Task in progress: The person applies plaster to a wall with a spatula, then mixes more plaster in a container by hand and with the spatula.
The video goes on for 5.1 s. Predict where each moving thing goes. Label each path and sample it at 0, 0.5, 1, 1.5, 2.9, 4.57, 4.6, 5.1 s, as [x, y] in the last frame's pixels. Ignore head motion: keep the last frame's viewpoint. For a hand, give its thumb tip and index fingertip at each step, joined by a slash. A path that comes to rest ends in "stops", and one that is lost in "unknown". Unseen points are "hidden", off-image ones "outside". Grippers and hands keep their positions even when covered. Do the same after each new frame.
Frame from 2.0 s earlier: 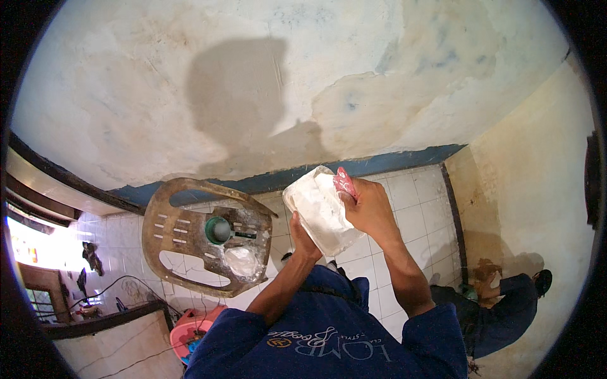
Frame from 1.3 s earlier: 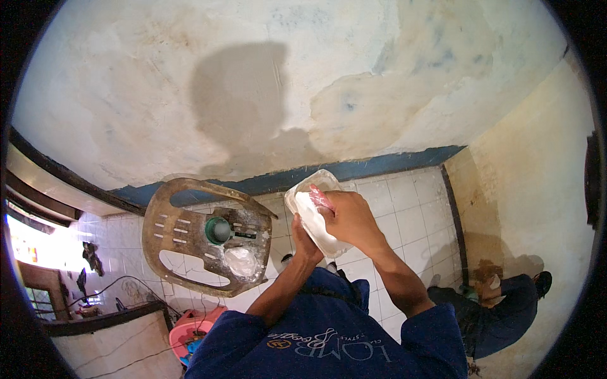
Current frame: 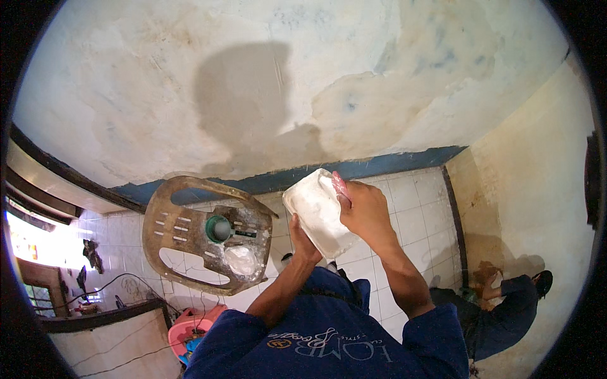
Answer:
red plastic spatula: [338, 194] [317, 201] [331, 195] [328, 195] [316, 198] [322, 198] stops
right hand: [341, 199]/[343, 196] [325, 208]/[328, 206] [332, 199]/[332, 195] [333, 199]/[331, 193] [323, 203]/[325, 197] [328, 204]/[328, 200] stops

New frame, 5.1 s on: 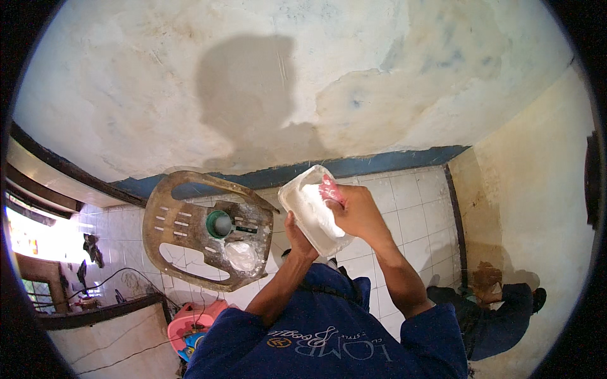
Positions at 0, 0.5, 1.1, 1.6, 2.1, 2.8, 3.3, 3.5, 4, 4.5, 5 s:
red plastic spatula: [325, 196] [327, 194] [350, 193] [354, 190] [363, 177] [363, 188] [354, 210] [358, 208] [367, 201] [387, 187] [383, 182]
right hand: [332, 201]/[334, 197] [334, 200]/[335, 196] [354, 194]/[351, 191] [361, 189]/[358, 183] [372, 178]/[370, 173] [380, 185]/[377, 182] [374, 223]/[360, 221] [378, 221]/[365, 220] [383, 217]/[374, 214] [399, 195]/[397, 187] [393, 193]/[400, 179]

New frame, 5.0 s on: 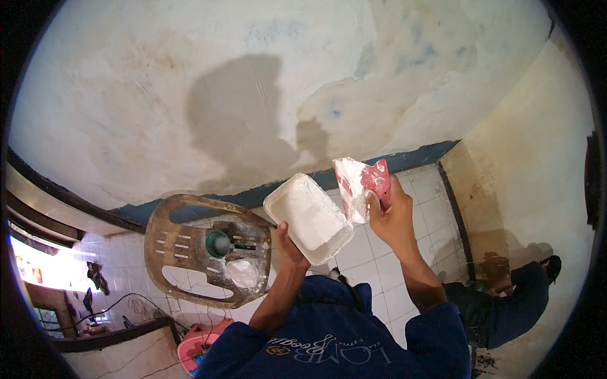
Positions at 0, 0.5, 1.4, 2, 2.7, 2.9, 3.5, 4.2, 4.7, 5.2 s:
red plastic spatula: [360, 187] [341, 191] [320, 194] [308, 204] [318, 197] [312, 199] [306, 203] [298, 210] [321, 195] [315, 202]
left hand: [285, 225]/[302, 202] [290, 226]/[303, 202] [287, 223]/[303, 203] [274, 222]/[298, 200] stops
right hand: [371, 196]/[376, 181] [352, 200]/[355, 189] [331, 202]/[331, 188] [319, 214]/[320, 198] [326, 201]/[328, 189] [321, 205]/[321, 192] [317, 205]/[315, 193] [308, 219]/[305, 201] [327, 199]/[325, 183] [323, 212]/[324, 201]

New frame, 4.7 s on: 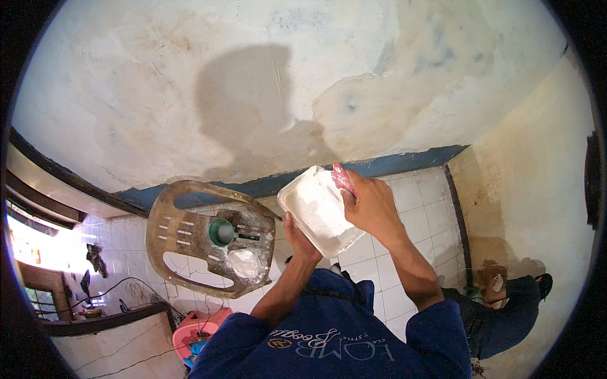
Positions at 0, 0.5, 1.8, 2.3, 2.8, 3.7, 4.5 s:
red plastic spatula: [339, 189] [331, 195] [325, 197] [325, 201] [325, 194] [331, 203] [338, 200]
left hand: [286, 213]/[311, 191] [288, 212]/[311, 193] [285, 215]/[310, 193] [293, 220]/[314, 198] [300, 218]/[318, 197] [288, 220]/[313, 199] [292, 219]/[315, 199]
right hand: [344, 193]/[343, 176] [339, 206]/[340, 195] [330, 205]/[330, 190] [332, 208]/[331, 192] [335, 202]/[327, 184] [334, 211]/[339, 194] [343, 206]/[347, 186]

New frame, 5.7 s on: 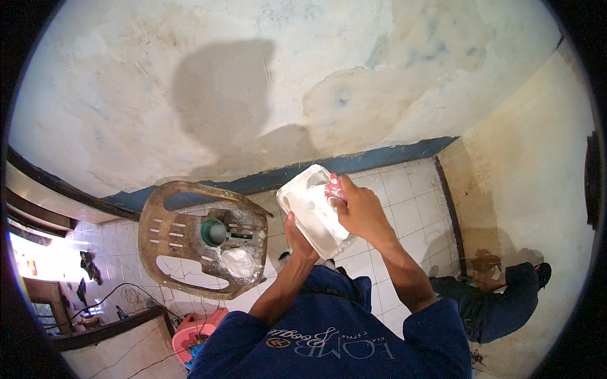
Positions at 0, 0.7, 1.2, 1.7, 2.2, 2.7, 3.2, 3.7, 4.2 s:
red plastic spatula: [329, 195] [328, 200] [341, 194] [315, 204] [334, 198] [332, 195] [321, 203] [320, 200] [331, 198]
right hand: [337, 200]/[342, 183] [331, 209]/[335, 191] [346, 200]/[345, 179] [326, 213]/[322, 195] [339, 203]/[344, 184] [335, 205]/[339, 186] [329, 210]/[332, 191] [326, 207]/[330, 188] [335, 204]/[339, 187]

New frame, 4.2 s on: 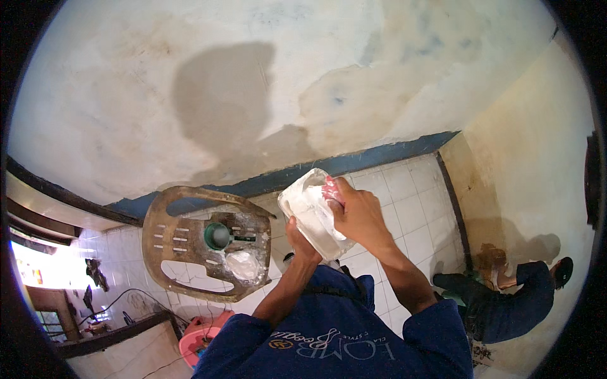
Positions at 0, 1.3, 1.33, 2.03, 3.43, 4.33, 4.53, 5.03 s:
white rectangular plaster tray: [318, 213] [322, 214] [323, 213] [321, 213] [313, 209] [303, 206] [297, 204] [300, 194]
red plastic spatula: [328, 197] [334, 199] [336, 197] [327, 200] [315, 192] [312, 180] [301, 186] [314, 170]
left hand: [290, 217]/[310, 194] [293, 215]/[318, 195] [292, 215]/[317, 195] [292, 217]/[314, 194] [280, 211]/[304, 187] [265, 205]/[292, 185] [262, 204]/[289, 184] [263, 195]/[290, 174]
right hand: [333, 203]/[336, 186] [337, 208]/[337, 189] [338, 206]/[338, 188] [334, 206]/[337, 187] [324, 194]/[329, 175] [322, 192]/[323, 177] [309, 195]/[311, 179] [316, 178]/[319, 161]

